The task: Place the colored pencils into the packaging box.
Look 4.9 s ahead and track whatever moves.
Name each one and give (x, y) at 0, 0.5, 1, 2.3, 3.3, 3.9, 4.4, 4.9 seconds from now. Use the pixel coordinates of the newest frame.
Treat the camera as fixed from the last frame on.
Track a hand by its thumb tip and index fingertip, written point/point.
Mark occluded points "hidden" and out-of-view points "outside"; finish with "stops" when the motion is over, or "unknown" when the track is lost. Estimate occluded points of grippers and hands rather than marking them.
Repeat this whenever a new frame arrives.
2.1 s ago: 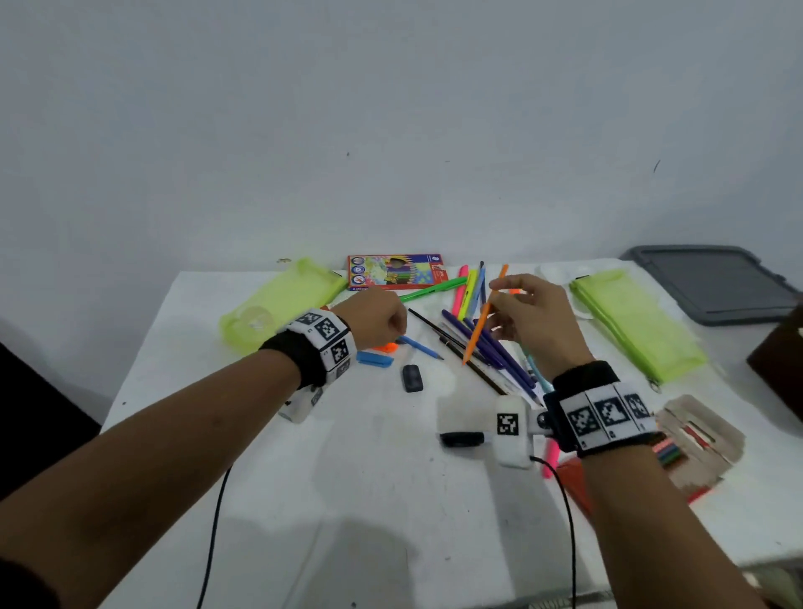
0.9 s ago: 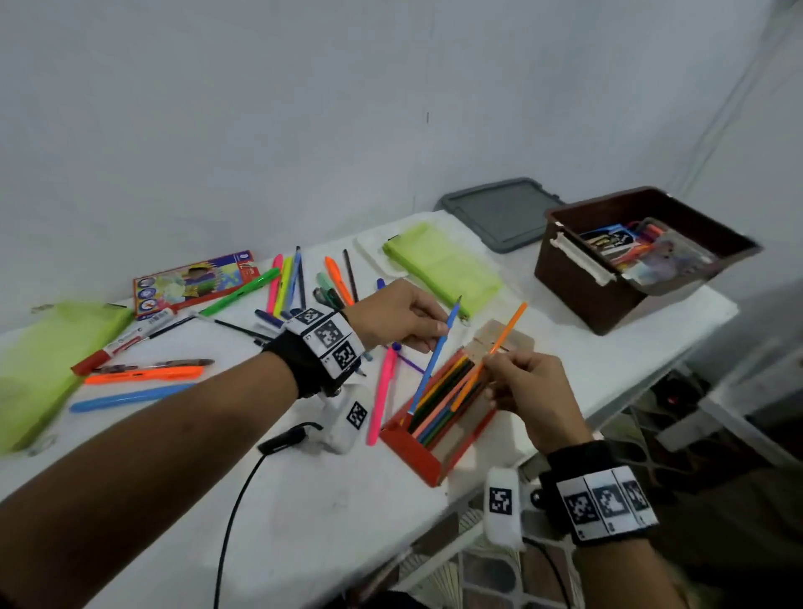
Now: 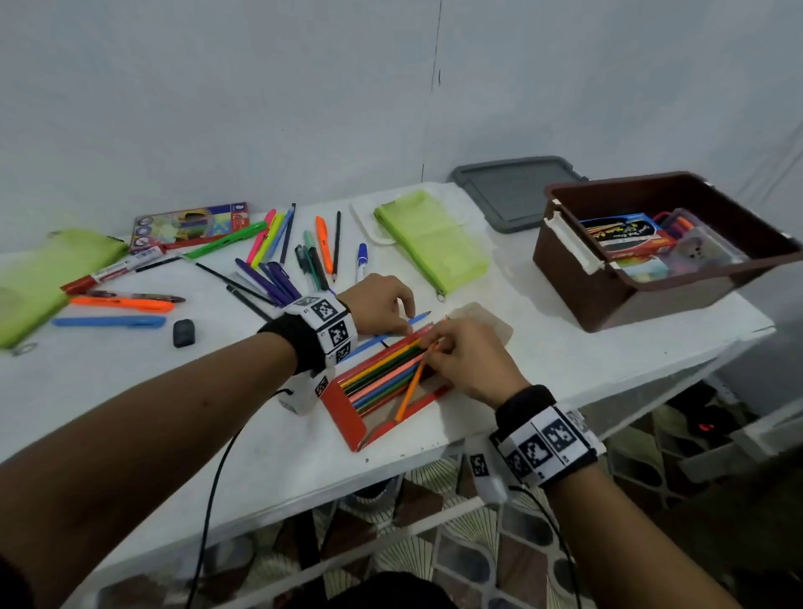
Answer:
orange colored pencil: (414, 383) (393, 401) (386, 407) (407, 394) stops
dark navy colored pencil: (287, 234) (287, 234) (287, 234) (287, 234) hidden (374, 239) (438, 305) (468, 378)
violet-blue colored pencil: hidden hidden hidden (301, 309) (301, 309) (304, 316) (341, 259) (432, 367)
left hand: (414, 329)/(410, 316) (413, 342)/(406, 329) (408, 337)/(407, 329) (266, 277)/(269, 284) (242, 262)/(244, 260) (289, 302)/(299, 306) (329, 256)/(339, 257) (437, 357)/(439, 352)
right hand: (429, 352)/(421, 356) (421, 384)/(410, 389) (402, 396)/(403, 400) (345, 277)/(361, 283) (268, 207)/(265, 209) (384, 203)/(390, 207) (464, 271)/(462, 275) (497, 345)/(495, 352)

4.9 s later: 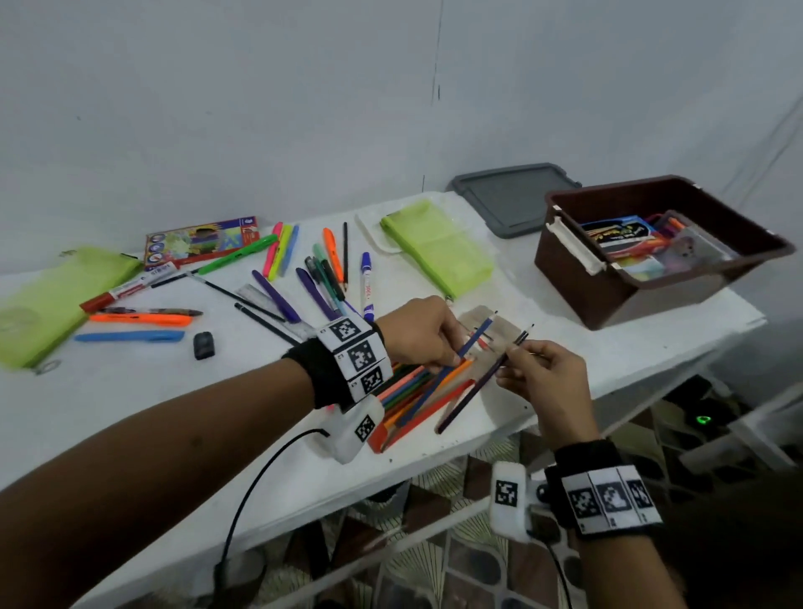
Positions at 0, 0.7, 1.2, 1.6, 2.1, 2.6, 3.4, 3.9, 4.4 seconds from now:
dark navy colored pencil: (484, 378) (491, 363) (432, 407) stops
violet-blue colored pencil: (448, 369) (430, 402) stops
black colored pencil: (345, 256) (345, 256) (345, 256) (345, 256) (345, 256) (344, 249) (343, 236) (362, 236) (432, 350)
left hand: (454, 359)/(455, 354) (434, 396)/(429, 380) (405, 385)/(405, 362) (407, 387)/(405, 362) (345, 334)/(340, 328) (262, 337)/(253, 315) (262, 334)/(255, 310) (260, 337)/(253, 312) (355, 342)/(351, 337)
right hand: (510, 346)/(508, 353) (521, 332)/(544, 317) (475, 363)/(486, 371) (473, 367)/(466, 369) (391, 297)/(394, 304) (350, 264)/(352, 260) (344, 244)/(344, 233) (371, 229)/(365, 228) (448, 320)/(447, 335)

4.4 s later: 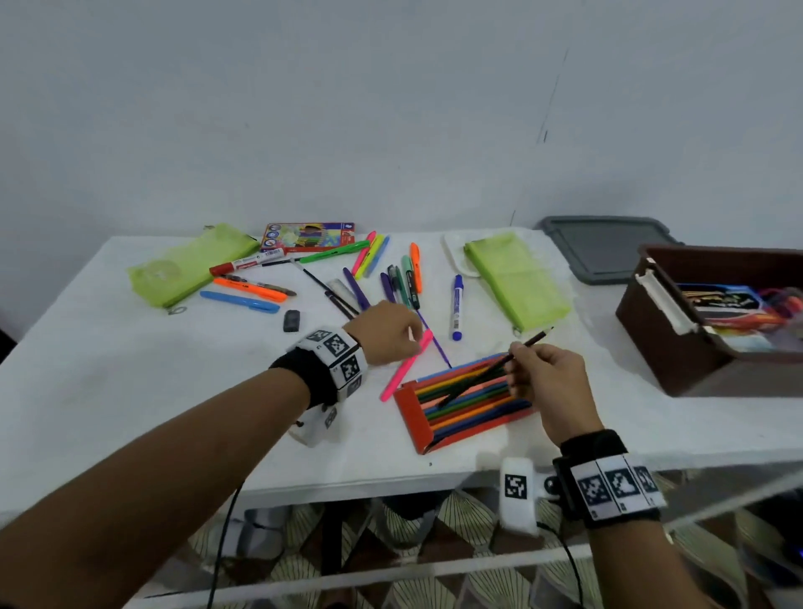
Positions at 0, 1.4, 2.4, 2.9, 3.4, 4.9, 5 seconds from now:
black colored pencil: (492, 369) (476, 398) stops
printed colored pencil packaging box: (309, 236) (309, 236) (309, 236) (309, 236) (309, 236) (353, 249) (356, 282)
left hand: (420, 347)/(417, 342) (458, 396)/(454, 371) (452, 415)/(452, 382) (447, 389)/(444, 371) (325, 288)/(330, 290) (330, 240)/(338, 246) (335, 265)/(340, 270)
right hand: (514, 345)/(509, 359) (506, 383)/(529, 381) (499, 393)/(488, 395) (489, 382)/(481, 387) (395, 296)/(395, 298) (420, 259)/(415, 250) (434, 275)/(427, 266)

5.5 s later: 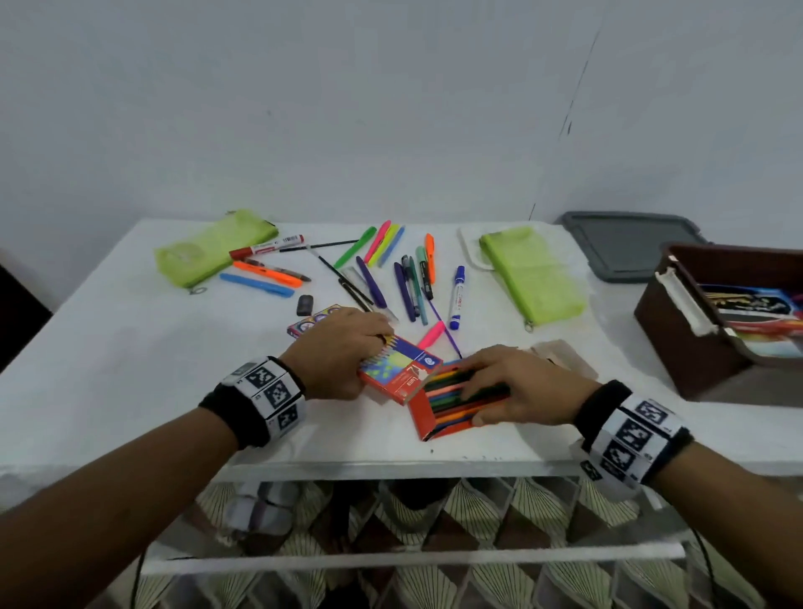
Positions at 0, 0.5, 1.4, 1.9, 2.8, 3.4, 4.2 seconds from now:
printed colored pencil packaging box: (366, 350) (359, 391) (357, 409) (338, 391) (348, 400) (352, 398) (366, 394)
pink highlighter pen: (428, 338) (422, 347) (417, 345) (450, 311) stops
left hand: (368, 395)/(379, 363) (384, 429)/(393, 367) (394, 437)/(386, 385) (376, 422)/(373, 367) (384, 428)/(376, 384) (388, 425)/(378, 380) (386, 420)/(384, 375)
right hand: (473, 422)/(461, 402) (455, 422)/(431, 392) (446, 424)/(435, 391) (445, 422)/(433, 385) (442, 418)/(430, 374) stops

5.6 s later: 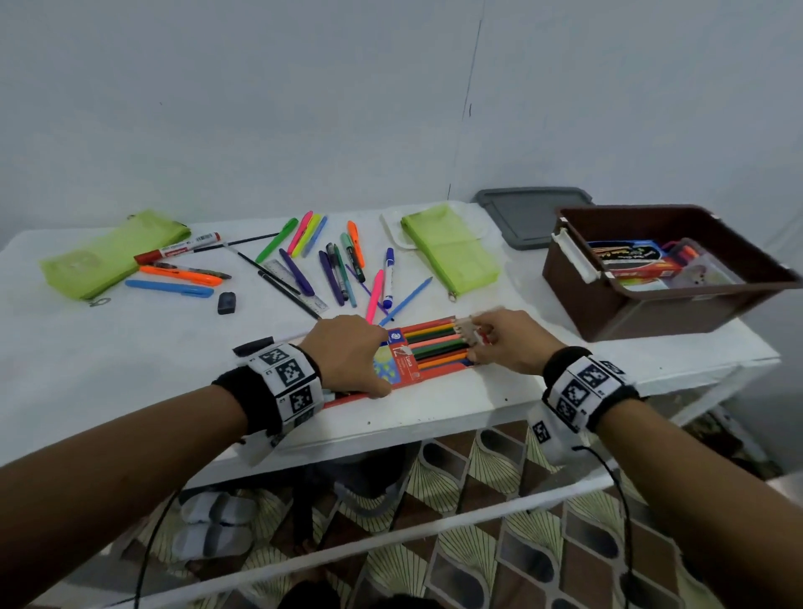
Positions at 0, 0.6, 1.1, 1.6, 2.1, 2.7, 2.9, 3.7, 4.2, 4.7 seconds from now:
red cardboard tray of colored pencils: (427, 349) (471, 338) (486, 335) (483, 332) (479, 329) hidden hidden hidden hidden hidden
printed colored pencil packaging box: (358, 368) (415, 348) (420, 350) (421, 350) (415, 350) stops
left hand: (391, 388)/(382, 353) (446, 371)/(434, 346) (450, 372)/(447, 328) (452, 372)/(448, 333) (447, 371)/(447, 324) stops
right hand: (469, 356)/(469, 337) (485, 349)/(474, 323) (511, 334)/(520, 340) (471, 343)/(464, 321) (507, 316)/(504, 303) (469, 344)/(467, 328) (472, 335)/(460, 320) (473, 340)/(460, 314) (474, 334)/(478, 331) (480, 331)/(483, 329)

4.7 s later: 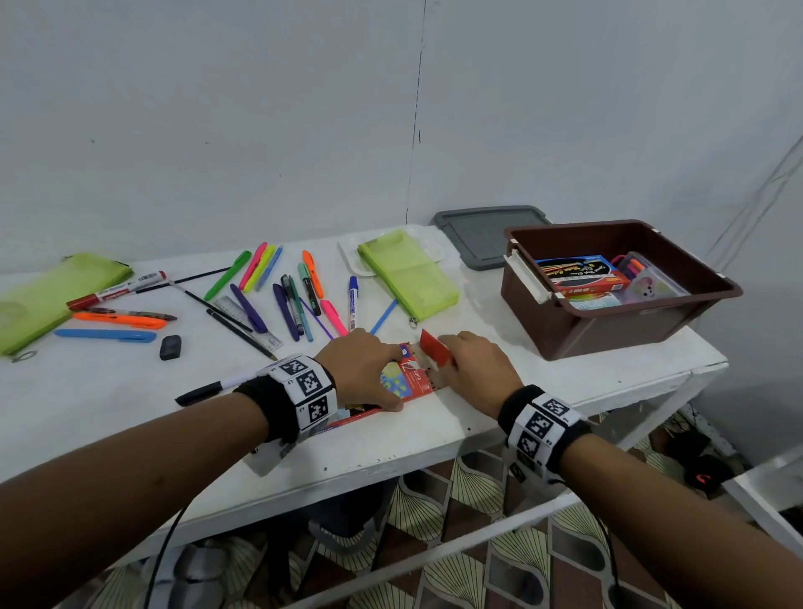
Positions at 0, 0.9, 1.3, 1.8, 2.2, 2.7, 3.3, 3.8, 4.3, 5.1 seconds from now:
left hand: (408, 400)/(402, 354) (407, 401)/(400, 355) (408, 402)/(399, 357) (407, 402)/(399, 356) (406, 402)/(394, 355) (408, 401)/(395, 354) (412, 399)/(403, 348) (411, 400)/(402, 351) (412, 398)/(401, 354) (324, 373)/(332, 360)
right hand: (438, 358)/(442, 356) (441, 358)/(438, 346) (424, 358)/(424, 345) (425, 356)/(426, 336) (426, 357)/(429, 348) (433, 371)/(421, 372) (438, 355)/(437, 360) (434, 346)/(442, 349) (428, 360)/(429, 370) (387, 415)/(364, 360)

